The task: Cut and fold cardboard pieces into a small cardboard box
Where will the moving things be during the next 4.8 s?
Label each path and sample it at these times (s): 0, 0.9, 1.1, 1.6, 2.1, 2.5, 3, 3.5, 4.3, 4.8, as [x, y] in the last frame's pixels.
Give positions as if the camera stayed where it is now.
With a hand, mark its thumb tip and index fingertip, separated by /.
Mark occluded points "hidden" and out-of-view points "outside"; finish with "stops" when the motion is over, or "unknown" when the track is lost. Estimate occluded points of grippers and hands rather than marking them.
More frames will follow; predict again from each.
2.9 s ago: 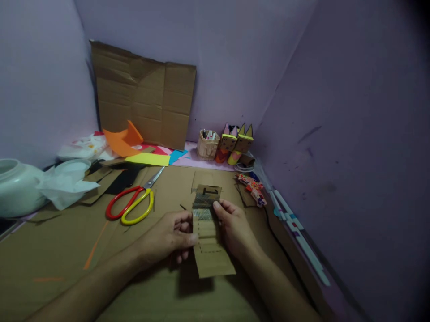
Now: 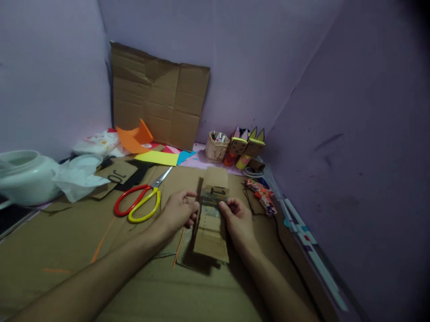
creased cardboard strip with tape and black print: [212, 222] [216, 214] [219, 217] [220, 216] [220, 216] [220, 214] [223, 220] [219, 217] [219, 213] [223, 212]
plain cardboard strip: [193, 228] [232, 172] [234, 173] [233, 174] [234, 173] [235, 171] [243, 174] [243, 175] [245, 173] [251, 174]
left hand: [200, 206]/[198, 197] [221, 230]/[218, 216] [226, 231]/[220, 219] [227, 232]/[222, 221] [226, 232]/[221, 219] [225, 231]/[219, 219] [227, 235]/[221, 222] [222, 232]/[218, 218] [221, 229]/[218, 211] [219, 239]/[219, 214]
right hand: [221, 201]/[226, 205] [229, 195]/[223, 198] [233, 196]/[226, 199] [232, 196]/[225, 196] [232, 195]/[227, 197] [232, 194]/[226, 194] [238, 193]/[230, 192] [235, 196]/[219, 195] [227, 200]/[216, 200] [233, 199]/[222, 197]

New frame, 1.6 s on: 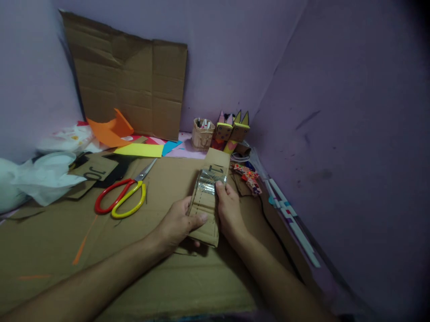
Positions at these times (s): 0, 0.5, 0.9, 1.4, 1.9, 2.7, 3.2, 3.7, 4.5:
creased cardboard strip with tape and black print: [207, 202] [206, 202] [206, 200] [210, 205] [206, 203] [206, 200] [210, 198] [213, 193] [214, 193]
plain cardboard strip: [217, 159] [218, 158] [219, 157] [227, 158] [228, 160] [230, 157] [235, 158] [239, 158] [241, 153]
left hand: [213, 216]/[209, 207] [212, 216]/[208, 205] [211, 215]/[207, 205] [213, 219]/[208, 208] [208, 217]/[205, 204] [207, 214]/[205, 198] [206, 224]/[206, 200] [201, 215]/[200, 206] [198, 216]/[202, 210]
right hand: [218, 181]/[211, 183] [217, 181]/[213, 183] [217, 180]/[212, 180] [223, 178]/[216, 178] [221, 181]/[206, 183] [214, 186]/[202, 187] [219, 184]/[208, 183] [224, 181]/[215, 180] [225, 180]/[212, 180]

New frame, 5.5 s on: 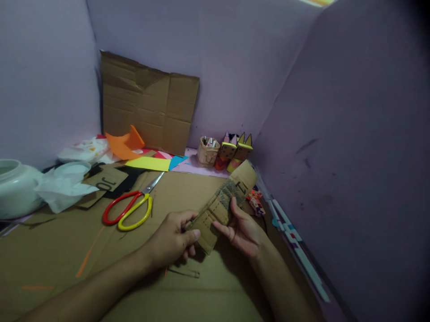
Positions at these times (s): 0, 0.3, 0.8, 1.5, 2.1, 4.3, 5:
creased cardboard strip with tape and black print: [219, 209] [216, 211] [219, 208] [218, 208] [218, 209] [219, 211] [189, 226]
plain cardboard strip: [245, 174] [242, 178] [247, 174] [246, 175] [245, 174] [246, 174] [199, 172]
left hand: [204, 232]/[205, 229] [206, 231]/[203, 226] [204, 228]/[197, 221] [203, 234]/[198, 224] [205, 236]/[197, 227] [138, 196]/[135, 185] [199, 209]/[200, 203]
right hand: [229, 199]/[217, 197] [227, 200]/[217, 198] [231, 198]/[221, 195] [231, 199]/[224, 193] [234, 196]/[220, 192] [235, 198]/[227, 192] [213, 203]/[189, 216]

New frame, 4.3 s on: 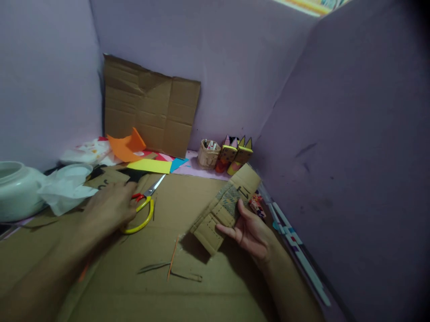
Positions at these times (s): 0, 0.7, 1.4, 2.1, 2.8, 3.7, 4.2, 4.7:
creased cardboard strip with tape and black print: [220, 215] [191, 230] [189, 224] [190, 224] [185, 227] [186, 220] stops
plain cardboard strip: [247, 178] [201, 176] [195, 168] [196, 169] [205, 233] [217, 201] [230, 191] [258, 172]
red and yellow scissors: [142, 203] [142, 203] [142, 203] [142, 203] [142, 203] [145, 202] [166, 204] [192, 206]
left hand: [140, 199]/[138, 189] [201, 213]/[202, 206] [191, 208]/[194, 199] [191, 208]/[195, 197] [190, 205]/[195, 195] [142, 203]/[150, 190] unknown
right hand: [236, 202]/[228, 195] [214, 207]/[191, 220] [189, 268]/[184, 262] [191, 269]/[184, 261] [199, 233]/[190, 236] [218, 219]/[216, 207] [226, 212]/[225, 198] [252, 185]/[251, 182]

